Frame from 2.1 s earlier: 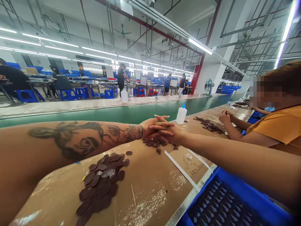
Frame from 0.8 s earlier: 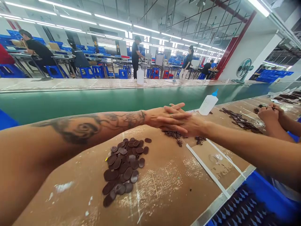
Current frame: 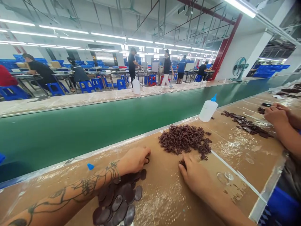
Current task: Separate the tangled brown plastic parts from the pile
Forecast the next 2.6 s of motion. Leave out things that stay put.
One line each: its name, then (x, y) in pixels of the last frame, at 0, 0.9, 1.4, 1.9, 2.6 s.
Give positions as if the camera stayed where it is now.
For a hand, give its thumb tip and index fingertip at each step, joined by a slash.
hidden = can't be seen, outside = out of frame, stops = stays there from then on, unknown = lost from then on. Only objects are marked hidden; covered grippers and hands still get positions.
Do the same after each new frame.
small clump of tangled brown plastic parts: (182, 163) (193, 183) (204, 203) (250, 187) (237, 179)
left hand: (146, 160)/(148, 159) (203, 201)/(196, 212) (205, 197)/(195, 210) (202, 203)/(193, 213) (200, 214)/(199, 223)

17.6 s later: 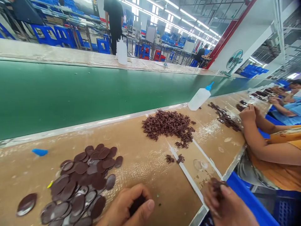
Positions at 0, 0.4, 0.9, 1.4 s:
small clump of tangled brown plastic parts: (217, 187) (214, 169) (211, 168) (212, 166)
left hand: (157, 199)/(148, 212) (155, 200)/(149, 214) (151, 202)/(146, 215) (149, 202)/(149, 207)
right hand: (222, 183)/(217, 183) (213, 165)/(210, 166) stops

